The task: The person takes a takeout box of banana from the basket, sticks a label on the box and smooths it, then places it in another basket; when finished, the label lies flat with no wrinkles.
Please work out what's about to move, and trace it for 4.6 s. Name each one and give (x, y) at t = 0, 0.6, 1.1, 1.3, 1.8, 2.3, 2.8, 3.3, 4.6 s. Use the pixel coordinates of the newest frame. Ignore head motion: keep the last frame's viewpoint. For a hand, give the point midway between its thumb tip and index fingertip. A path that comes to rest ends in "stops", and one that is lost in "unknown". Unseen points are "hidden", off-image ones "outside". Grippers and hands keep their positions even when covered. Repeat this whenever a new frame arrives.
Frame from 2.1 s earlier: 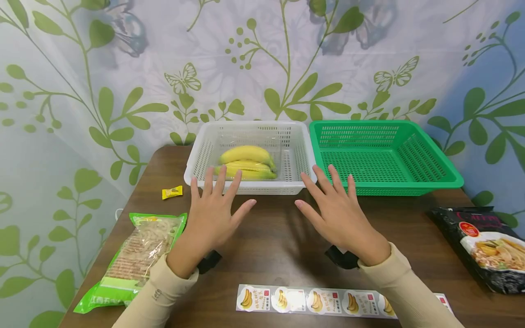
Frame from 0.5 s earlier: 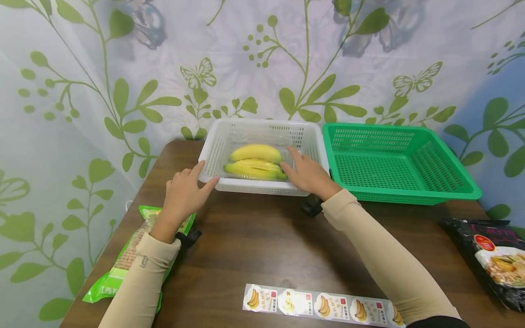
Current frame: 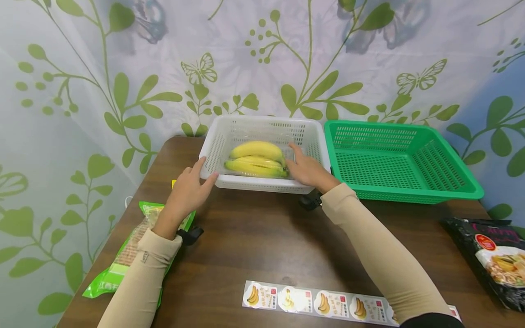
clear plastic box of bananas: (257, 159) (256, 159) (259, 157) (260, 157) (261, 155) (262, 148) (266, 145) (274, 157) (291, 222)
right hand: (291, 148) (290, 149) (293, 146) (295, 147) (295, 147) (301, 142) (310, 140) (326, 152) (350, 223)

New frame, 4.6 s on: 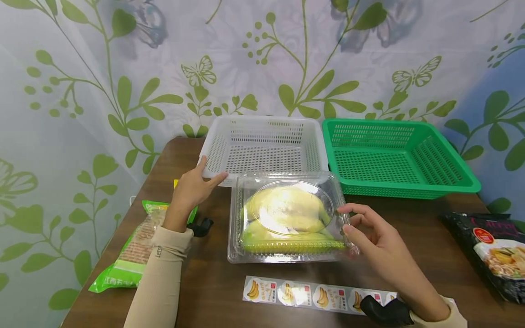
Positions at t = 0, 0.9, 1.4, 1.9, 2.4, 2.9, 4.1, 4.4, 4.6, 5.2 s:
clear plastic box of bananas: (288, 218) (297, 232) (302, 228) (308, 225) stops
left hand: (216, 163) (217, 163) (216, 164) (217, 163) (216, 164) (216, 163) (219, 193) (246, 244) (257, 264) (264, 294)
right hand: (345, 218) (349, 232) (352, 230) (356, 228) (356, 226) (356, 224) (366, 223) (365, 221) (363, 221) (360, 225)

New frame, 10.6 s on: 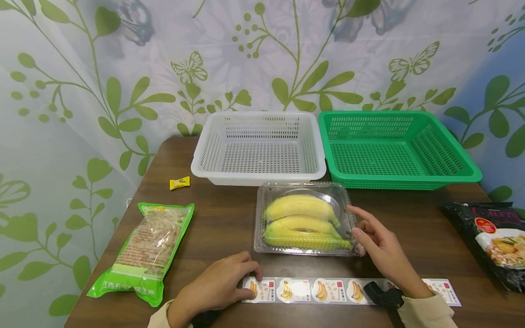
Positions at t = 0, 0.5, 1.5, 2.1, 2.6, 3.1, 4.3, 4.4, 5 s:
banana label sticker: (261, 291) (260, 290) (258, 292) (259, 292) (258, 294) (255, 288) (252, 259) (252, 254) (285, 216)
left hand: (261, 292) (261, 293) (260, 294) (262, 290) (260, 290) (260, 282) (250, 255) (250, 250) (286, 211)

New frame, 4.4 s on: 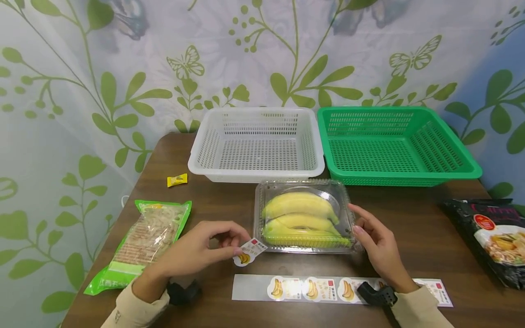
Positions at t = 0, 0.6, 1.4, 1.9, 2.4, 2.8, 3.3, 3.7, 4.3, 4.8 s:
banana label sticker: (249, 252) (283, 214) (302, 206) (307, 209) stops
left hand: (248, 249) (283, 209) (309, 200) (315, 202) (315, 203) (316, 202) (319, 203) (317, 201) (292, 188) (263, 204)

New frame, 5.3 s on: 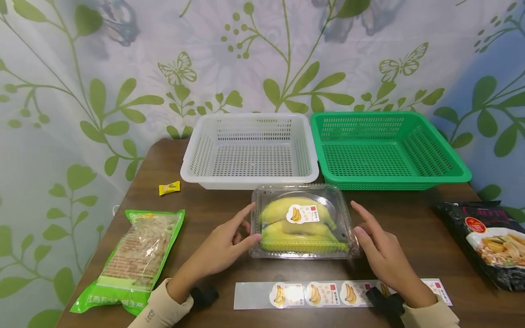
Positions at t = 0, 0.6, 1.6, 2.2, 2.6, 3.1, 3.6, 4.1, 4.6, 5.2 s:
clear plastic box of bananas: (300, 222) (300, 222) (301, 223) (303, 223) (302, 224) (308, 230) (318, 230) (327, 239) (341, 236) (357, 196)
banana label sticker: (303, 214) (303, 214) (303, 214) (303, 214) (303, 214) (311, 221) (320, 220) (330, 229) (344, 226) (358, 183)
left hand: (262, 219) (264, 220) (264, 220) (268, 221) (268, 220) (272, 222) (278, 222) (288, 231) (297, 226) (306, 185)
right hand: (359, 217) (429, 172) (479, 172) (471, 171) stops

